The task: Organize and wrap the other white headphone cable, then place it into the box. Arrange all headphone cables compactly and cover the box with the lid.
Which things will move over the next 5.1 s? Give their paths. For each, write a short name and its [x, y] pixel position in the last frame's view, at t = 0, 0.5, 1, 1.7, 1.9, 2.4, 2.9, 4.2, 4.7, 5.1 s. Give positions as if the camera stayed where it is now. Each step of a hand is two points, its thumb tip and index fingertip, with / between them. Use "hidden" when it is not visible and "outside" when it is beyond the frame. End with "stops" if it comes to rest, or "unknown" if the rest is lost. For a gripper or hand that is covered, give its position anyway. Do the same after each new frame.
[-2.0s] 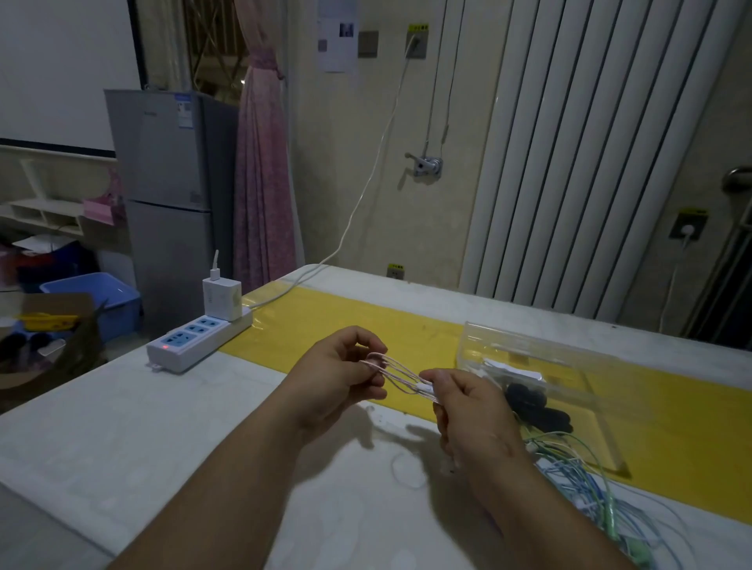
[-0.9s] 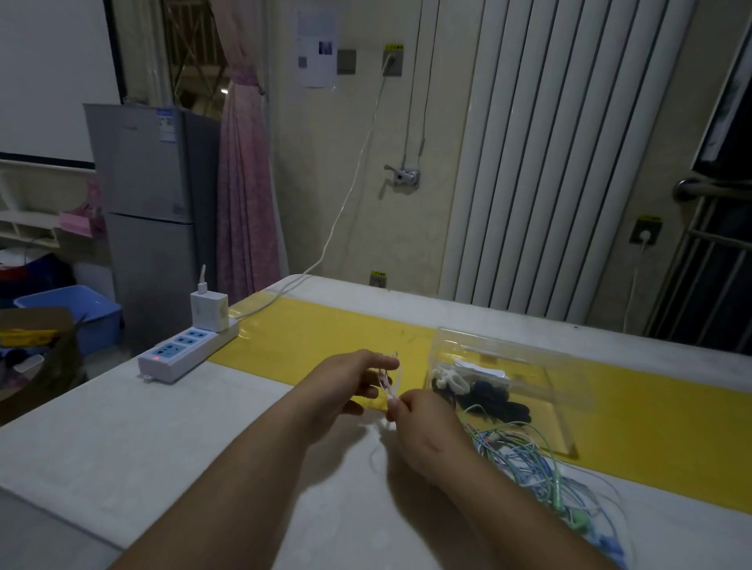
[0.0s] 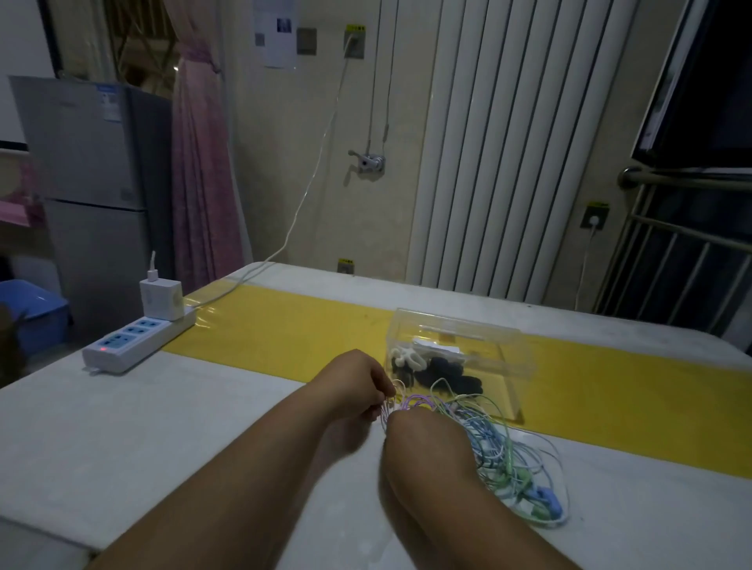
white earphone cable: [390, 409] [397, 398] [395, 413] [405, 440] [411, 453] [433, 472] [435, 474] hidden hidden hidden
bundle of colored earphone cables: [493, 452] [493, 452] [493, 452] [493, 452] [468, 454] [473, 463] [471, 464] [445, 432] [455, 435] [457, 433]
left hand: [376, 397]/[388, 399] [393, 398]/[395, 389] [395, 408]/[397, 405] [393, 408]/[401, 402] [411, 393]/[395, 415] [437, 424]/[442, 429] [439, 433]/[440, 431] [445, 464]/[447, 398] [437, 441]/[432, 411] [434, 435]/[428, 413]
right hand: [408, 430]/[397, 425] [410, 422]/[402, 412] [411, 429]/[396, 416] [493, 365]/[488, 374] [508, 401]/[532, 411] [459, 411]/[481, 416] [453, 429]/[464, 433] [441, 460]/[423, 427] [446, 472]/[462, 399] [462, 454]/[463, 408]

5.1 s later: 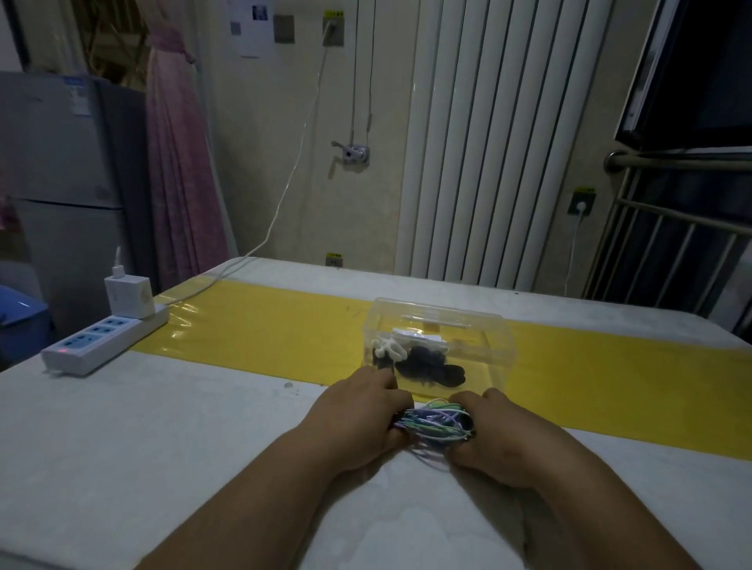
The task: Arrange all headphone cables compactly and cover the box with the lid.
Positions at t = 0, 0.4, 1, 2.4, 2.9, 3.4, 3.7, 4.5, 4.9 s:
bundle of colored earphone cables: [432, 423] [426, 417] [419, 420] [432, 382] [446, 285] [454, 219] [458, 190] [433, 338] [441, 339]
left hand: [412, 426]/[406, 404] [407, 418]/[395, 400] [395, 420]/[397, 401] [387, 391]/[409, 367] [407, 304]/[419, 286] [414, 241]/[427, 226] [421, 215]/[432, 198] [424, 343]/[438, 305] [425, 335]/[432, 325]
right hand: [440, 445]/[443, 398] [435, 437]/[427, 373] [428, 439]/[424, 402] [445, 380]/[443, 367] [460, 287]/[464, 284] [473, 224]/[473, 224] [474, 197]/[474, 195] [448, 362]/[456, 355] [468, 356]/[455, 332]

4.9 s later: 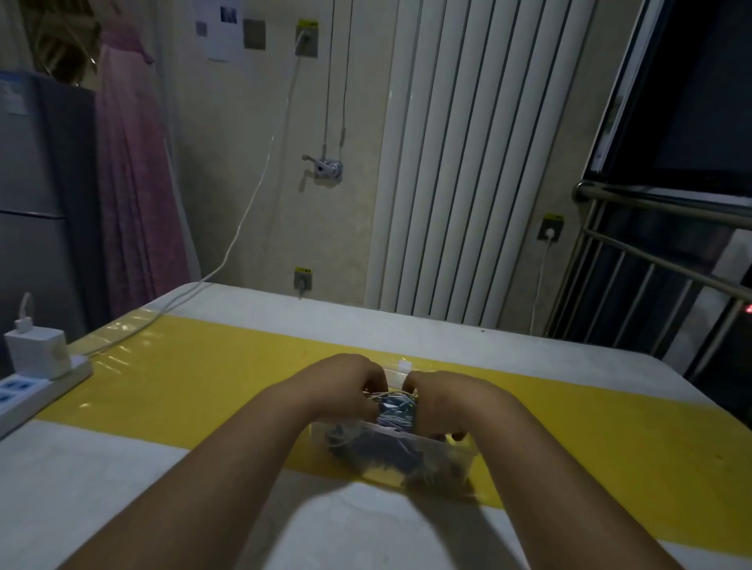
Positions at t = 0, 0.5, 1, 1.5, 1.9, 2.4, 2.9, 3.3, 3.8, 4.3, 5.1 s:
bundle of colored earphone cables: [396, 413] [387, 414] [383, 420] [380, 422] [372, 423] [383, 425] stops
clear plastic box with hinged lid: [394, 431] [394, 431] [394, 431] [394, 431] [394, 431] [394, 431] [390, 426] [391, 416] [397, 405] [388, 421] [388, 438]
left hand: [378, 408]/[387, 394] [383, 414]/[393, 378] [360, 396]/[363, 400] [362, 422]/[356, 419] [360, 417]/[347, 397] [367, 357]/[355, 348] [364, 383]/[345, 354] [364, 386]/[343, 353] [343, 367]/[315, 310] [328, 339]/[338, 330] [330, 378]/[327, 373]
right hand: [423, 434]/[413, 399] [397, 415]/[400, 422] [395, 409]/[400, 405] [389, 420]/[392, 422] [386, 421]/[391, 418] [437, 365]/[434, 355] [436, 373]/[448, 376] [450, 379]/[447, 381] [469, 375]/[479, 355] [466, 362]/[483, 328] [450, 398]/[458, 401]

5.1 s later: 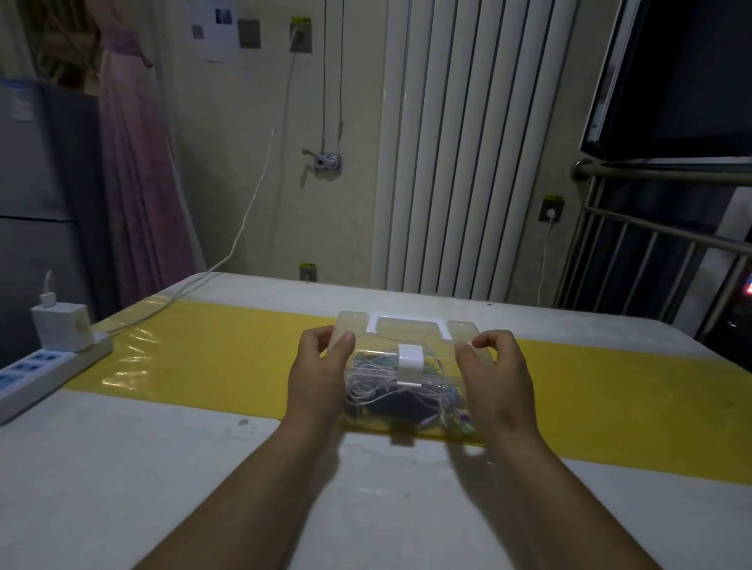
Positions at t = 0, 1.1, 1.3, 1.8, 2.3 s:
left hand: [344, 330]/[341, 328] [403, 380]/[370, 332] [404, 379]/[370, 332] [345, 327]/[345, 314] [345, 330]/[343, 315]
right hand: [461, 343]/[469, 345] [409, 374]/[434, 333] [411, 375]/[436, 332] [465, 338]/[460, 326] [468, 344]/[458, 336]

